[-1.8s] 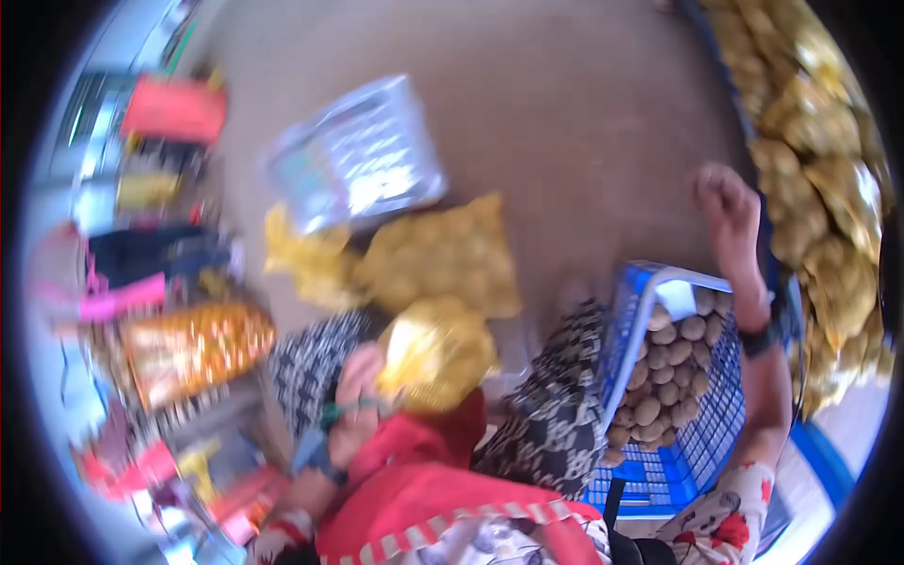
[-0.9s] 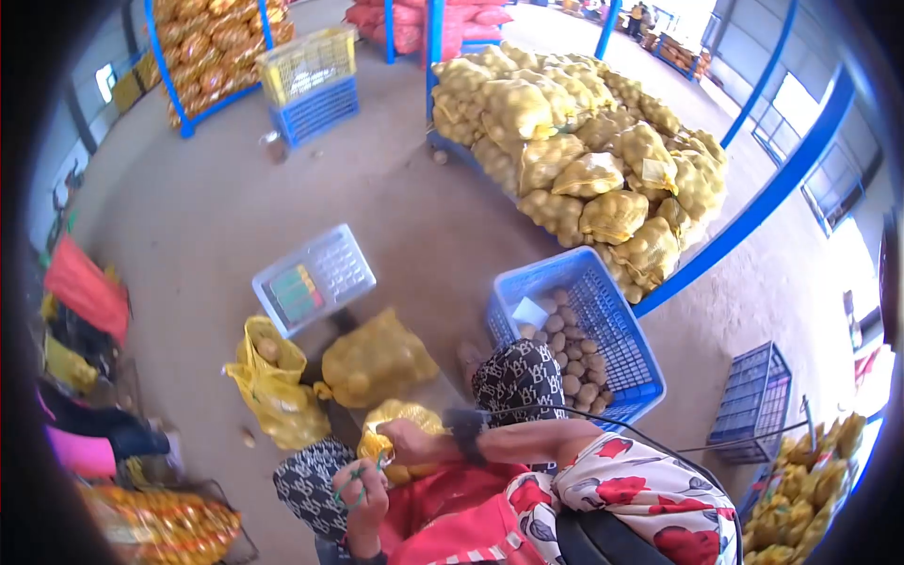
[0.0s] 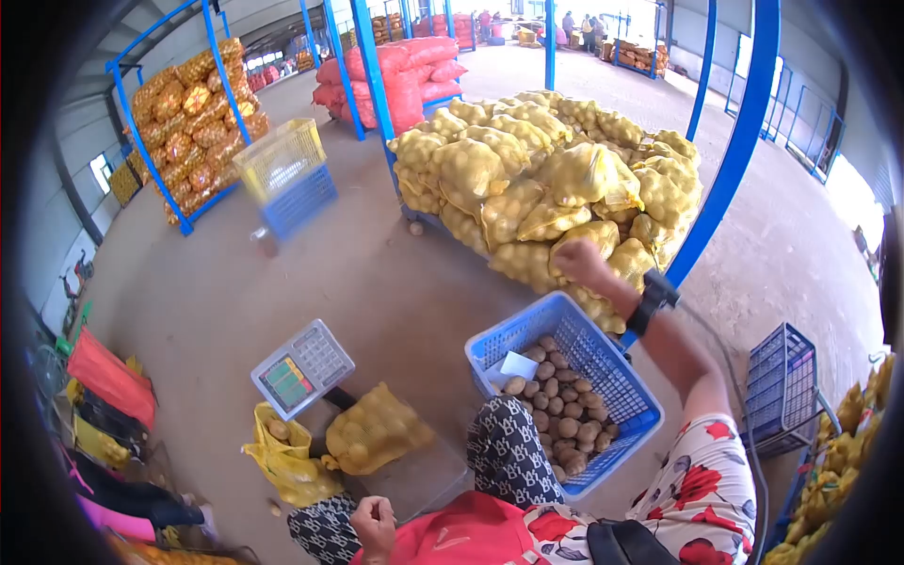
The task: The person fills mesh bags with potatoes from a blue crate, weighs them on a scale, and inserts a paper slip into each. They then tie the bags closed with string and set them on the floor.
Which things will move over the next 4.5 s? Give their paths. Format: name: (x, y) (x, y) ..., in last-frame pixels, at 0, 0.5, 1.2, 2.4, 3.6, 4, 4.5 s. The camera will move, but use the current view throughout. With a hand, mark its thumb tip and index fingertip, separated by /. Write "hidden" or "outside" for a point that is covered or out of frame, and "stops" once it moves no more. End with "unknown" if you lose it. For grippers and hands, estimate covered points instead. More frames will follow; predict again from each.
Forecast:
yellow mesh bag of potatoes: (302, 479) (302, 479) (295, 495) (337, 511) (375, 479) (370, 486) (371, 473)
left hand: (384, 499)/(384, 501) (350, 488)/(348, 487) (230, 465)/(230, 464) (278, 502)/(274, 495) (327, 487)/(323, 483) (341, 493)/(321, 480) (340, 501)/(329, 480)
right hand: (556, 263)/(558, 258) (357, 455)/(354, 450) (285, 486)/(276, 480) (309, 499)/(325, 517) (375, 458)/(380, 458) (352, 495)/(345, 492) (347, 446)/(327, 432)

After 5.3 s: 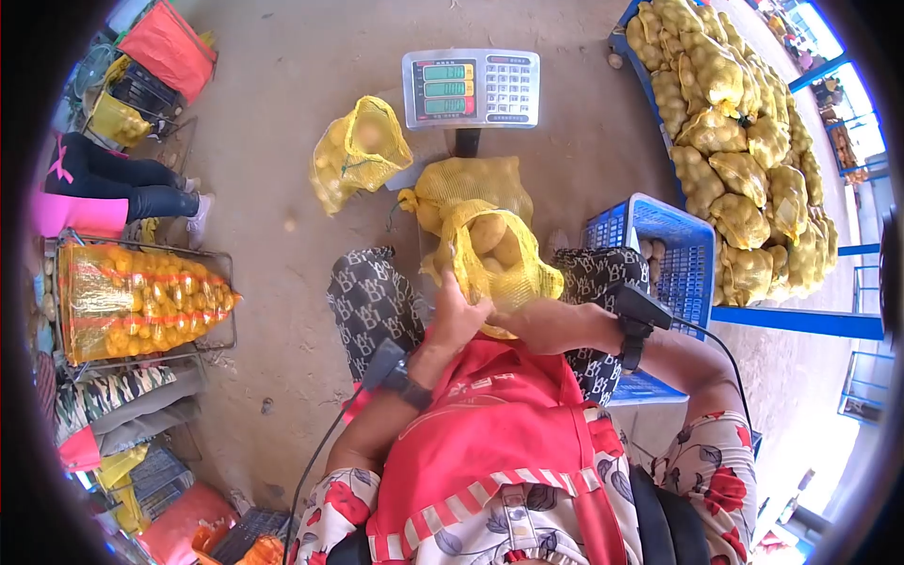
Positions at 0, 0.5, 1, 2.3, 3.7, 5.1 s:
yellow mesh bag of potatoes: (494, 266) (474, 274) (478, 264) (488, 249) (517, 254) (483, 251)
brown potato: hidden hidden hidden (494, 276) (669, 339) hidden
left hand: (486, 298)/(462, 259) (443, 311)/(427, 272) (449, 301)/(432, 264) (454, 252)/(414, 234) (462, 238)/(465, 239) (446, 247)/(455, 230)
right hand: (526, 336)/(513, 331) (491, 293)/(487, 290) (463, 272)/(461, 263) (493, 292)/(514, 282) (677, 340)/(664, 348) (474, 249)/(483, 244)

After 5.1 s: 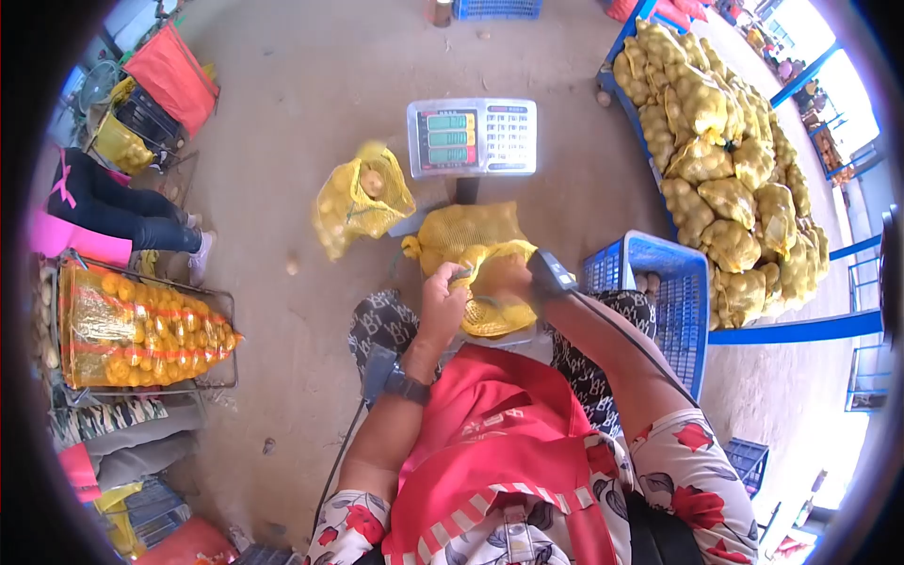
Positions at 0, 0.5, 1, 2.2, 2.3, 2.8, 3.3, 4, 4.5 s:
yellow mesh bag of potatoes: (497, 294) (500, 288) (514, 287) (512, 276) (519, 275) (512, 275) (500, 276) (504, 286) (507, 278)
large oblong potato: hidden (546, 304) (681, 362) hidden hidden hidden hidden hidden hidden
small round potato: hidden hidden hidden (631, 348) (653, 318) hidden hidden hidden hidden
left hand: (462, 291)/(470, 275) (452, 286)/(454, 273) (472, 273)/(458, 263) (469, 282)/(453, 263) (486, 287)/(471, 266) (483, 299)/(473, 271) (475, 281)/(456, 267) (455, 287)/(430, 274) (458, 257)/(443, 236)
right hand: (484, 292)/(492, 287) (568, 330)/(568, 290) (689, 367)/(678, 353) (634, 347)/(627, 341) (662, 322)/(650, 315) (504, 289)/(492, 264) (506, 283)/(495, 276) (639, 268)/(632, 264) (635, 221)/(633, 213)

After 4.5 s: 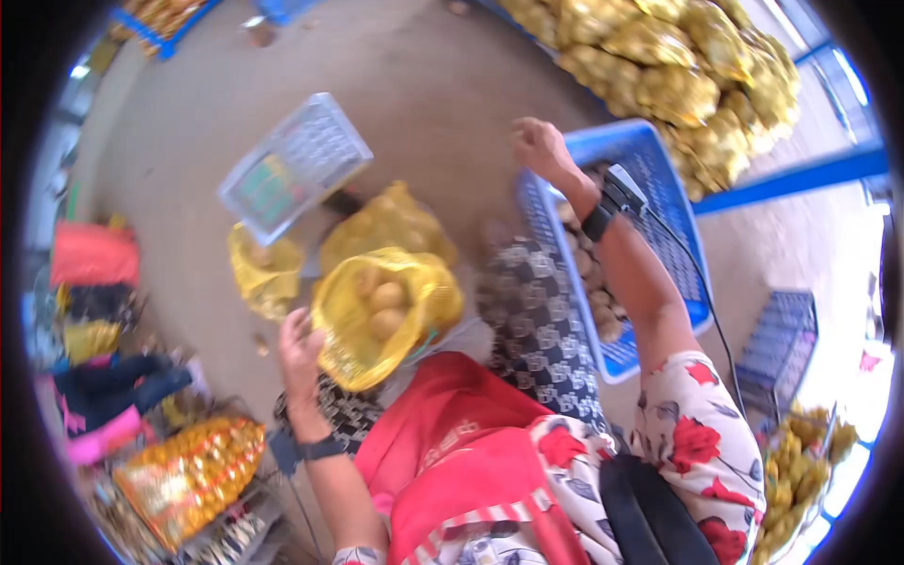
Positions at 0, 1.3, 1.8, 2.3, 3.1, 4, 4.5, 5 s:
yellow mesh bag of potatoes: (387, 311) (380, 307) (363, 339) (366, 346) (369, 370) (409, 347) (407, 319) (428, 358)
white paper slip: hidden (542, 200) (381, 286) (402, 275) (402, 275) hidden hidden hidden
left hand: (320, 332)/(306, 311) (325, 346)/(322, 331) (318, 338)/(321, 334) (318, 339)/(323, 337) (237, 303)/(252, 310) (384, 315)/(417, 320) (399, 319)/(403, 320) (423, 354)/(428, 343)
right hand: (516, 149)/(513, 137) (550, 170)/(545, 182) (362, 290)/(361, 288) (423, 346)/(420, 320) (330, 331)/(330, 305) (415, 439)/(425, 428) (455, 322)/(444, 335) (417, 457)/(429, 452)

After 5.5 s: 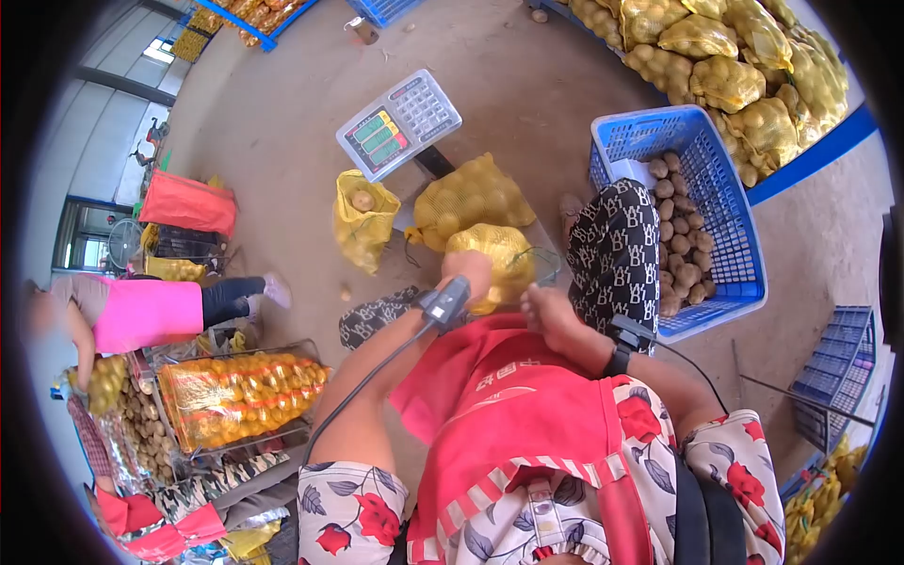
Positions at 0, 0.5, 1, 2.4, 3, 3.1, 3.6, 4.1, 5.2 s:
yellow mesh bag of potatoes: (494, 264) (488, 258) (484, 245) (482, 246) (466, 253) (461, 258) (460, 259) (451, 274) (555, 195)
left hand: (477, 288)/(470, 284) (489, 269)/(491, 259) (480, 245)/(488, 231) (471, 250)/(479, 247) (476, 267)/(465, 256) (473, 269)/(463, 261) (478, 269)/(469, 260) (477, 279)/(466, 272) (564, 97)/(558, 120)
right hand: (523, 286)/(520, 306) (450, 229)/(462, 229) (482, 271)/(487, 275) (495, 262)/(501, 265) (470, 257)/(481, 256) (468, 249)/(475, 257) (471, 270)/(486, 262) (455, 268)/(458, 270) (735, 67)/(727, 55)

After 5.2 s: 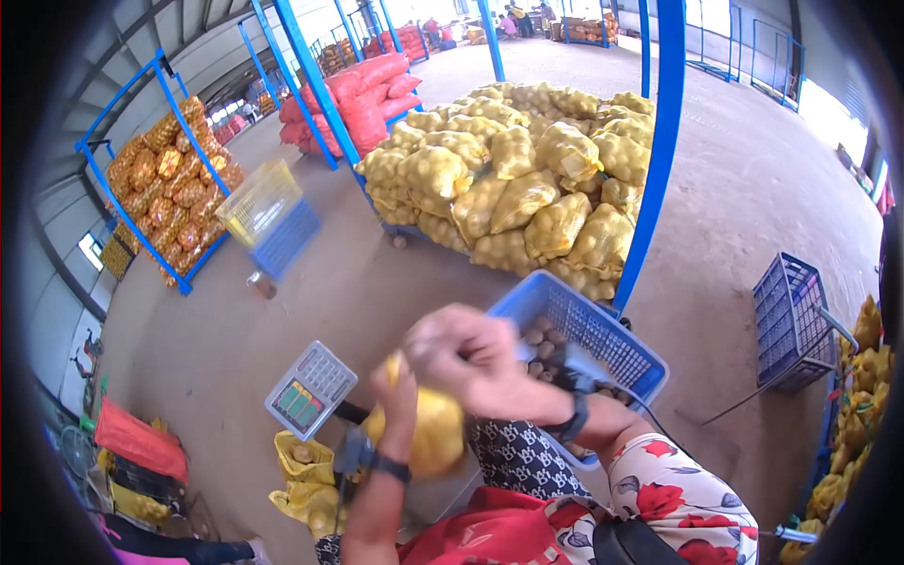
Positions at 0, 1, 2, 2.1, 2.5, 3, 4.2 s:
yellow mesh bag of potatoes: (311, 506) (311, 506) (325, 530) (307, 540) (287, 546) (329, 535) (365, 503)
left hand: (401, 355)/(405, 371) (346, 481)/(341, 479) (263, 497)/(254, 493) (255, 505)/(247, 501) (296, 533)/(288, 521) (350, 500)/(352, 474) (335, 510)/(340, 506)
right hand: (427, 348)/(418, 346) (362, 476)/(364, 474) (326, 512)/(326, 506) (308, 527)/(308, 522) (295, 549)/(294, 544) (328, 537)/(326, 530) (375, 474)/(372, 463)

